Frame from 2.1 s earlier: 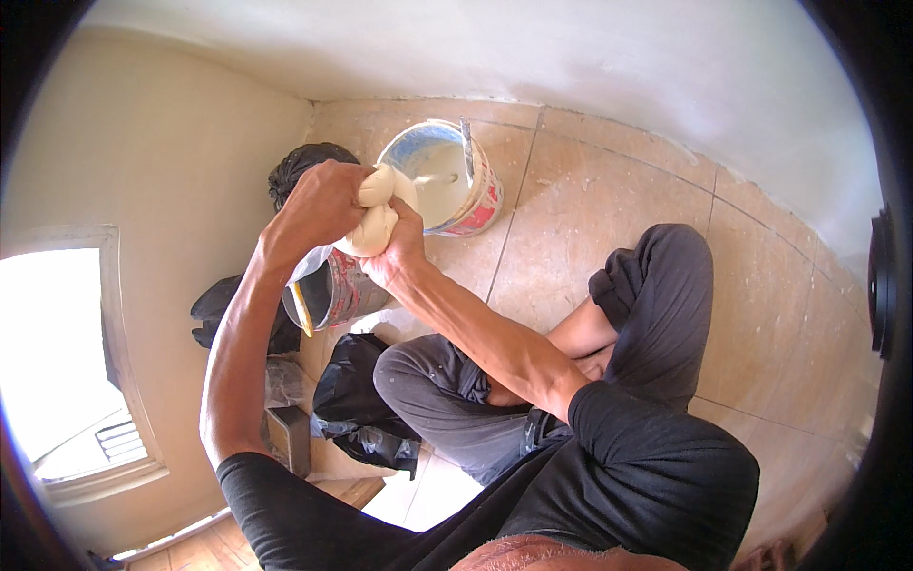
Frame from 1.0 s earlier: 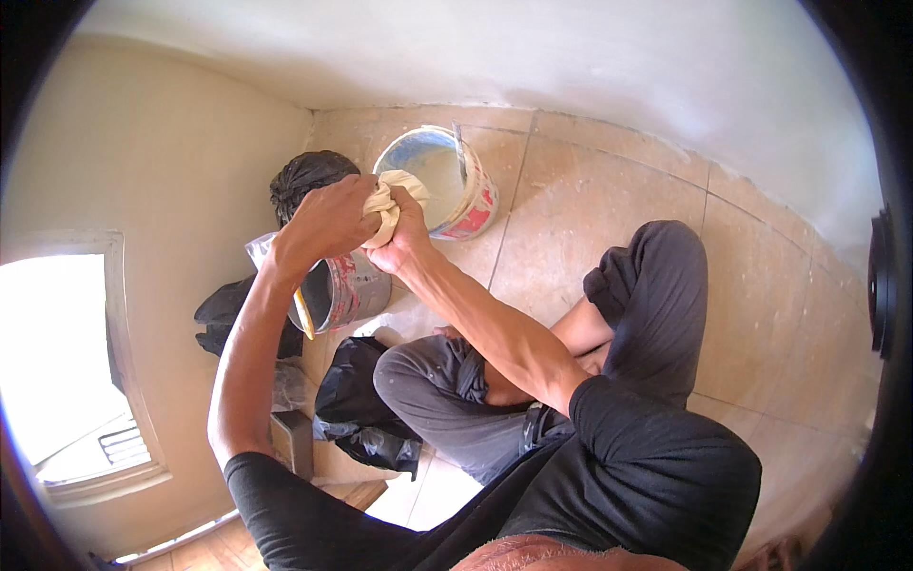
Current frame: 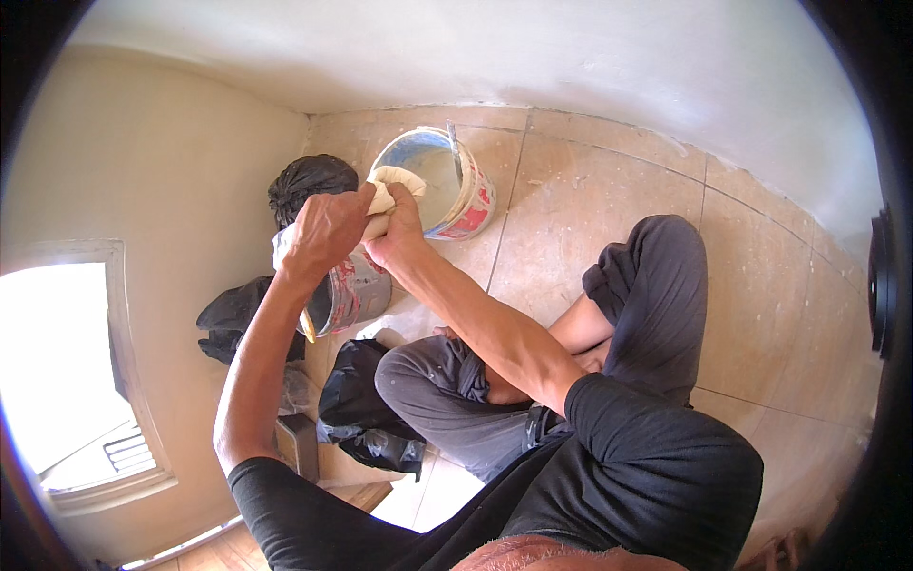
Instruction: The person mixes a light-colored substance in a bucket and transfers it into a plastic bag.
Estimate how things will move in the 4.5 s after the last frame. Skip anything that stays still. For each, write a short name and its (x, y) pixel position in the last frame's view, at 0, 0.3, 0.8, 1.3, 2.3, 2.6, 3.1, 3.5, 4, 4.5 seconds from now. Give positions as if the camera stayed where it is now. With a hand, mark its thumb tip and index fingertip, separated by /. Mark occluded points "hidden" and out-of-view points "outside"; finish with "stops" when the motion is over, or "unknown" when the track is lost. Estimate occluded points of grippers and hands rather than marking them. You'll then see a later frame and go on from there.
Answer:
left hand: (370, 210)/(361, 201) (362, 206)/(357, 197) (364, 208)/(360, 206) (365, 209)/(361, 206) (367, 225)/(361, 218) (361, 213)/(358, 204) (367, 222)/(362, 221) (360, 231)/(360, 223) (365, 231)/(368, 221) (369, 224)/(365, 214)
right hand: (387, 181)/(376, 182) (383, 179)/(373, 177) (378, 187)/(371, 181) (381, 188)/(371, 182) (372, 183)/(366, 190) (386, 172)/(377, 180) (368, 185)/(352, 193) (375, 185)/(373, 190) (382, 187)/(377, 191) (380, 184)/(381, 187)

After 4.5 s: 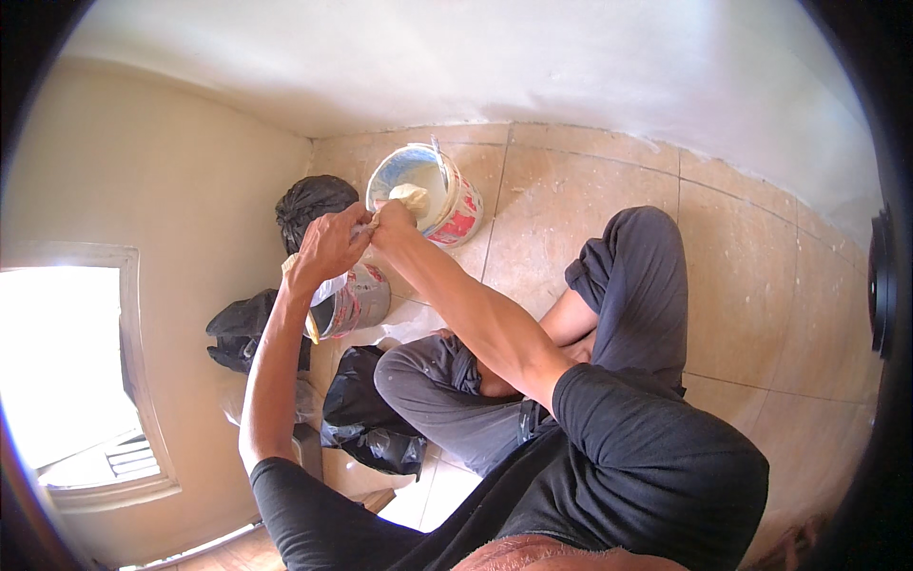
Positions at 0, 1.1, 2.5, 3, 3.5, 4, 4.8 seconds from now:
clear plastic bag with cream-colored paste: (378, 218) (388, 200) (410, 186) (405, 182) (413, 183) (402, 237) (401, 241)
left hand: (367, 228)/(364, 219) (368, 169)/(362, 168) (406, 205)/(414, 215) (373, 203)/(416, 183) (389, 186)/(405, 175) (399, 181)/(399, 195) (390, 197)/(392, 193)
right hand: (378, 196)/(380, 199) (380, 173)/(378, 167) (397, 152)/(406, 165) (399, 151)/(397, 161) (408, 189)/(409, 191) (416, 268)/(407, 253) (416, 265)/(409, 252)

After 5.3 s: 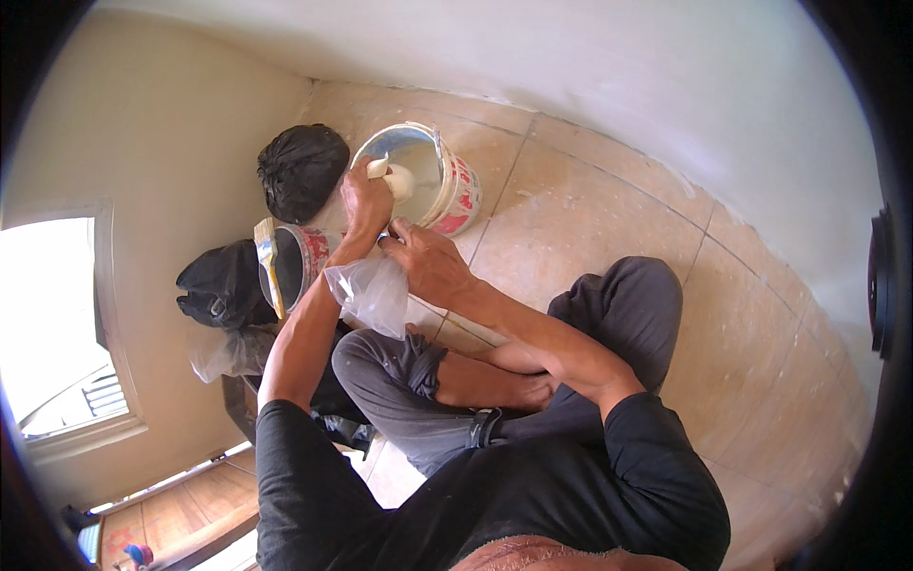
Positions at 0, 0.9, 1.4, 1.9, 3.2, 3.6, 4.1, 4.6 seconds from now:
clear plastic bag with cream-colored paste: (379, 228) (381, 222) (374, 221) (368, 230) (401, 164) (408, 160) (401, 149) (401, 156)
left hand: (375, 178)/(383, 167) (373, 171)/(380, 164) (393, 172)/(391, 162) (357, 192)/(353, 179) (361, 152)/(378, 172) (370, 155)/(372, 167) (381, 153)/(387, 152) (384, 168)/(385, 148)
right hand: (392, 262)/(386, 242) (399, 253)/(390, 237) (398, 255)/(387, 242) (385, 267)/(380, 252) (438, 150)/(440, 142) (435, 142)/(449, 138) (403, 149)/(414, 148) (412, 142)/(415, 134)

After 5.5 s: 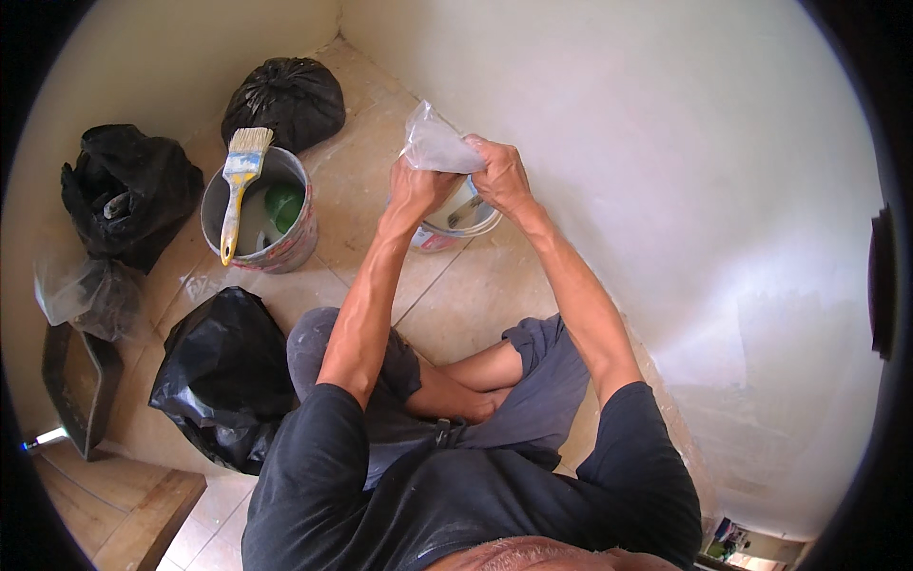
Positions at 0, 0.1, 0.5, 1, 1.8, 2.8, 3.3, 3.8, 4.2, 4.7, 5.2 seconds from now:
clear plastic bag with cream-colored paste: (449, 157) (452, 156) (457, 152) (458, 149) (463, 154) (432, 138) (419, 146) (438, 141) (444, 132) stops
left hand: (461, 166)/(455, 149) (460, 166)/(454, 149) (461, 170)/(454, 162) (467, 167)/(465, 163) (470, 181)/(461, 175) (446, 127)/(449, 160) (422, 121)/(436, 153) (446, 111)/(466, 131) (459, 115)/(456, 133) (451, 118)/(450, 134) (448, 115)/(449, 127)
right hand: (477, 157)/(462, 144) (478, 156)/(463, 144) (480, 157)/(468, 144) (478, 158)/(466, 146) (479, 153)/(471, 142) (497, 165)/(503, 145) (430, 190)/(443, 140) (430, 176)/(433, 163) (446, 151)/(435, 160) (428, 149)/(431, 159) (424, 144)/(431, 156)

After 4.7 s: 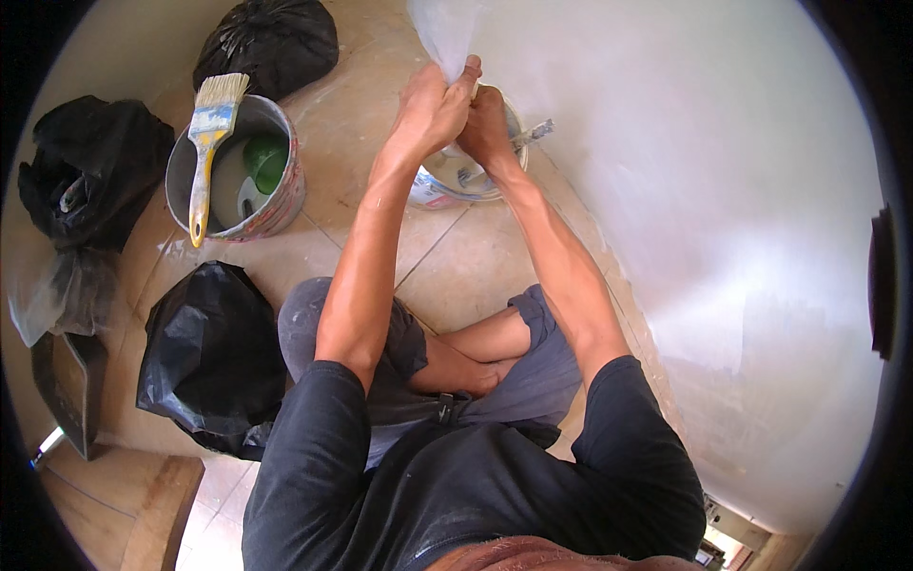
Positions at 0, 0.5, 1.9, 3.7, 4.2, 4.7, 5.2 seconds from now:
clear plastic bag with cream-colored paste: (459, 79) (454, 76) (441, 72) (428, 72) (425, 71) stops
left hand: (475, 61)/(469, 79) (473, 57)/(469, 71) (453, 41)/(466, 78) (421, 39)/(443, 68) (409, 37)/(436, 64) (417, 37)/(438, 66) (391, 35)/(423, 58)
right hand: (441, 94)/(443, 105) (437, 88)/(442, 102) (437, 86)/(437, 92) (427, 99)/(431, 91) (440, 101)/(437, 93) (431, 89)/(433, 90) (434, 109)/(438, 99)

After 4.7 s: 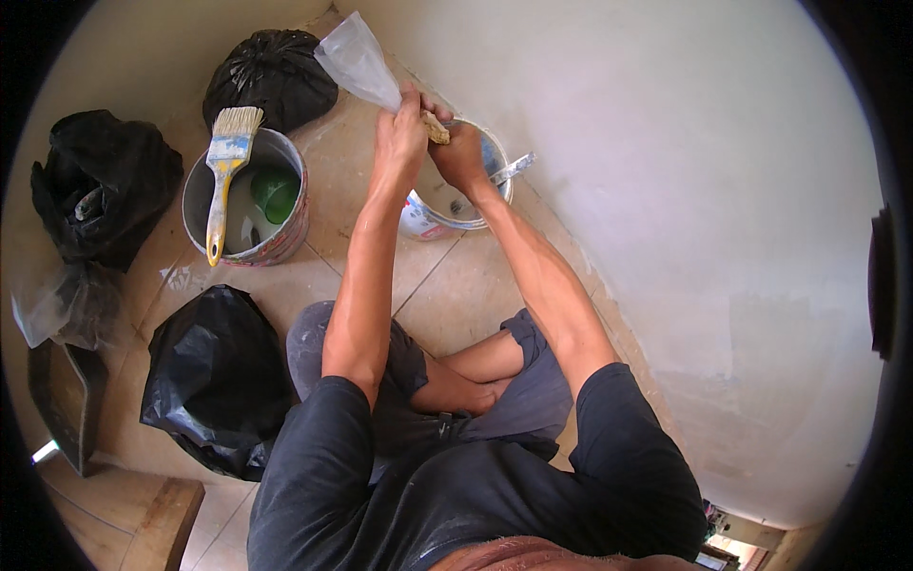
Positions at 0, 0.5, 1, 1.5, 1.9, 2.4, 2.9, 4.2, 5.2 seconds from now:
clear plastic bag with cream-colored paste: (417, 114) (413, 114) (410, 119) (412, 117) (435, 112) (446, 121) (442, 124) (452, 125) (456, 129)
left hand: (410, 81)/(429, 107) (388, 79)/(416, 100) (390, 83)/(414, 107) (389, 76)/(429, 97) (421, 78)/(456, 87) (458, 99)/(455, 116) (440, 117)/(430, 117) (460, 111)/(454, 111) (466, 125)/(454, 123)
right hand: (422, 128)/(423, 129) (426, 147)/(429, 137) (413, 144)/(420, 148) (422, 158)/(421, 153) (470, 126)/(456, 132) (479, 118)/(478, 119) (497, 112)/(485, 113) (463, 125)/(465, 131) (481, 108)/(482, 115)

